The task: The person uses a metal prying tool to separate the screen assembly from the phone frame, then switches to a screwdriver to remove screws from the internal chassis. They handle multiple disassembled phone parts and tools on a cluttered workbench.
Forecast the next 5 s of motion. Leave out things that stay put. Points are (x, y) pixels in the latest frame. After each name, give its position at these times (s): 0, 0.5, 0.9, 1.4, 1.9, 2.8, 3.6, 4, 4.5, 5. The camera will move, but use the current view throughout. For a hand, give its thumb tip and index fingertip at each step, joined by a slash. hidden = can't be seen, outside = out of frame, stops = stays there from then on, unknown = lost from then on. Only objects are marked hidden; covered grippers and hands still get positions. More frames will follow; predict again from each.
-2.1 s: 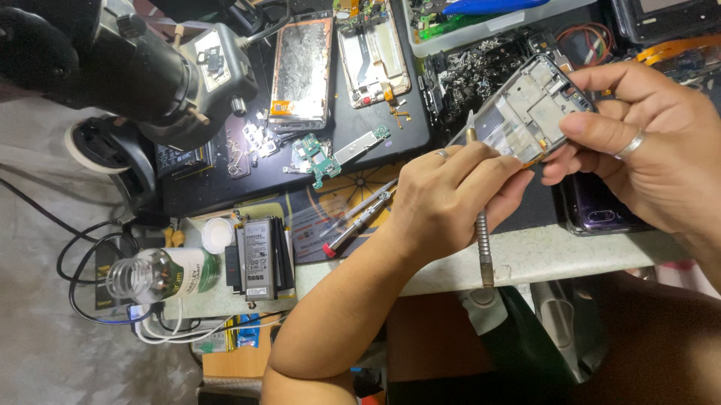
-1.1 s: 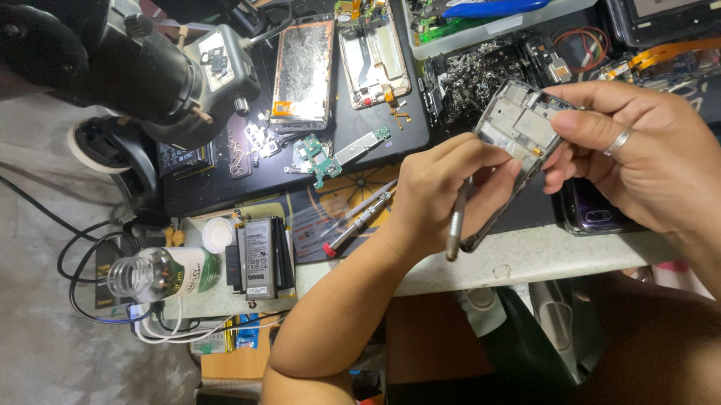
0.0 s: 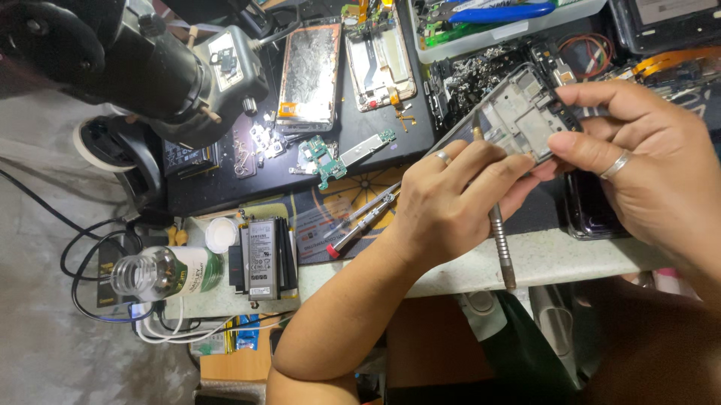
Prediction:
metal craft knife: (496, 218) (491, 218) (487, 213) (480, 208) (485, 215) (487, 214) (487, 216) (487, 216) (487, 215) (478, 211)
left hand: (529, 183)/(528, 159) (521, 173)/(522, 159) (521, 170)/(516, 157) (515, 170)/(513, 153) (517, 172)/(514, 153) (515, 171)/(512, 153) (516, 173)/(511, 159) (516, 172)/(510, 157) (515, 169)/(510, 156) (525, 175)/(524, 155)
right hand: (563, 138)/(560, 98) (553, 143)/(551, 102) (555, 142)/(554, 102) (554, 140)/(553, 100) (556, 142)/(555, 98) (554, 139)/(549, 105) (553, 143)/(545, 106) (554, 142)/(546, 106) (555, 143)/(548, 104) (568, 136)/(566, 96)

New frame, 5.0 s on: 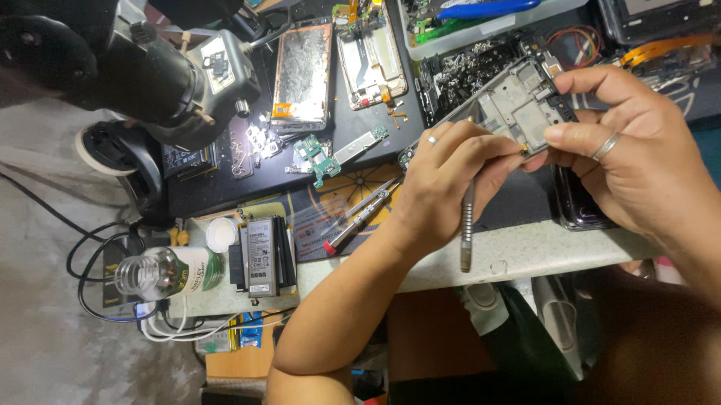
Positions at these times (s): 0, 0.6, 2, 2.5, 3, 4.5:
metal craft knife: (467, 202) (365, 255) (322, 290) (383, 288) (414, 289) (428, 311)
silver phone midframe with small circuit board: (493, 121) (489, 164) (443, 201) (437, 204) stops
left hand: (513, 166)/(509, 146) (414, 214)/(396, 208) (342, 260)/(361, 228) (409, 269)/(406, 260) (441, 268)/(433, 263) (459, 280)/(453, 267)
right hand: (555, 126)/(552, 86) (555, 172)/(565, 120) (474, 233)/(476, 223) (472, 227)/(469, 217) stops

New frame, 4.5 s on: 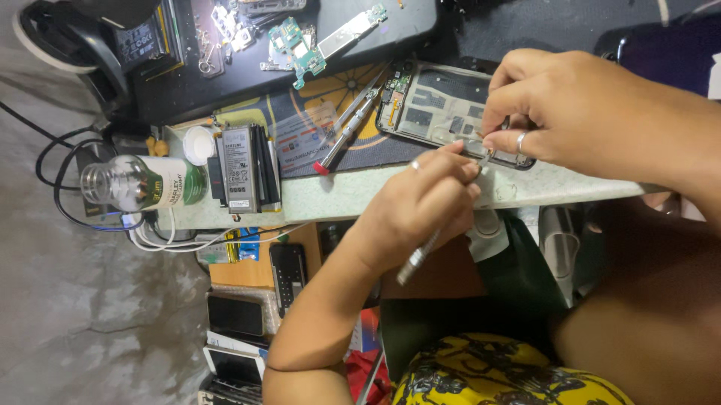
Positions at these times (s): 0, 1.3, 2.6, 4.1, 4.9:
metal craft knife: (434, 236) (453, 247) (438, 232) (436, 196) (437, 227)
left hand: (474, 205)/(469, 189) (485, 202)/(474, 196) (473, 205)/(475, 185) (470, 182)/(464, 169) (476, 198)/(468, 178)
right hand: (497, 146)/(496, 131) (507, 141)/(509, 128) (505, 151)/(509, 137) (503, 150)/(508, 133) (502, 148)/(510, 128)

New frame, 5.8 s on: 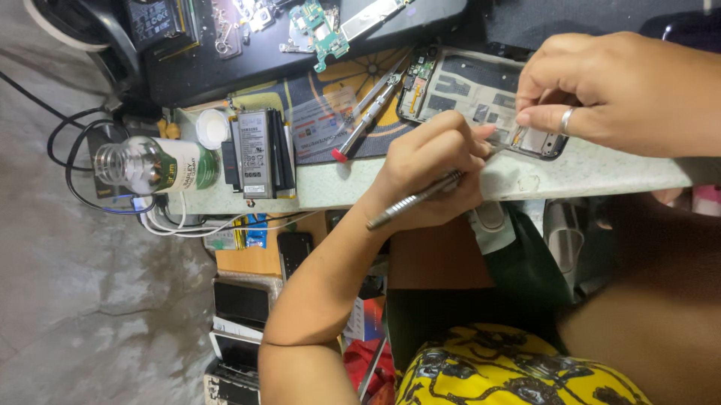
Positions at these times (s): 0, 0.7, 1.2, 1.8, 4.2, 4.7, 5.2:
metal craft knife: (434, 189) (391, 162) (386, 160) (399, 164) (398, 278) (491, 138) (582, 47)
silver phone midframe with small circuit board: (482, 99) (495, 107) (495, 107) (479, 105) hidden hidden hidden
purple phone with white label: (696, 32) (696, 32) (696, 32) (696, 32) (696, 32) outside hidden
left hand: (484, 169)/(470, 165) (429, 126)/(424, 119) (428, 119)/(425, 113) (416, 110)/(420, 86) (413, 230)/(407, 218) (624, 92)/(613, 43) outside
right hand: (530, 123)/(536, 109) (576, 33)/(571, 29) (605, 75)/(614, 52) (525, 155)/(531, 88) (667, 126)/(683, 37) (708, 103)/outside outside

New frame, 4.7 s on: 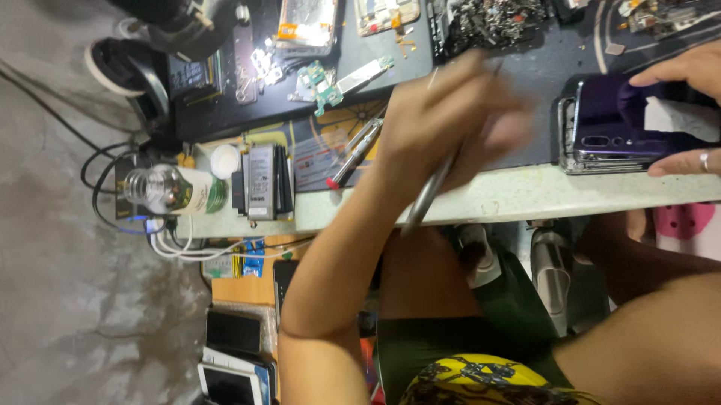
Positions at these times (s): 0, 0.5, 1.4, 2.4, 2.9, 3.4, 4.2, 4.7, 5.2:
metal craft knife: (442, 171) (512, 110) (541, 150) (559, 167) (560, 175) (562, 182) (548, 129) (557, 118) (555, 105)
purple phone with white label: (648, 117) (656, 116) (675, 90) (660, 113) (702, 62) hidden hidden hidden hidden
black phone chassis with orange flex cables: (631, 161) (631, 161) (631, 161) (630, 157) (689, 89) hidden hidden hidden hidden
grey phone screen frame: hidden hidden (623, 127) (623, 127) (623, 127) (623, 127) (642, 71) (648, 52) (653, 46)
left hand: (528, 139)/(518, 106) (588, 65)/(550, 69) (565, 128)/(543, 112) (551, 140)/(552, 142) (556, 144)/(565, 136) (562, 152)/(567, 143) (599, 105)/(592, 85) (602, 77)/(583, 65) (597, 62)/(588, 43)
right hand: (649, 158)/(646, 79) (660, 166)/(649, 81) (677, 142)/(666, 70) (667, 182)/(652, 91) (702, 133)/(696, 58) (706, 124)/(711, 47) (711, 129)/(707, 54) unknown

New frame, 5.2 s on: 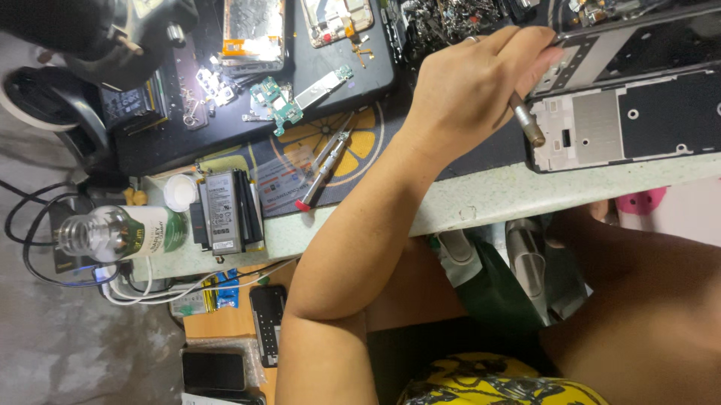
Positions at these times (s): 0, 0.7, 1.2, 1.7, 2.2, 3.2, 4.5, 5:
metal craft knife: (519, 108) (529, 170) (535, 161) (533, 168) (543, 169) (549, 177) (496, 128) (369, 2)
purple phone with white label: hidden (638, 89) (637, 115) (581, 127) (582, 133) (598, 121) stops
grey phone screen frame: (631, 54) (619, 148) (609, 165) hidden hidden hidden hidden hidden
left hand: (559, 62)/(547, 41) (552, 169)/(541, 145) (561, 172)/(535, 139) (565, 176)/(567, 106) (569, 175)/(577, 98) (593, 176)/(570, 123) (557, 60)/(510, 74) outside

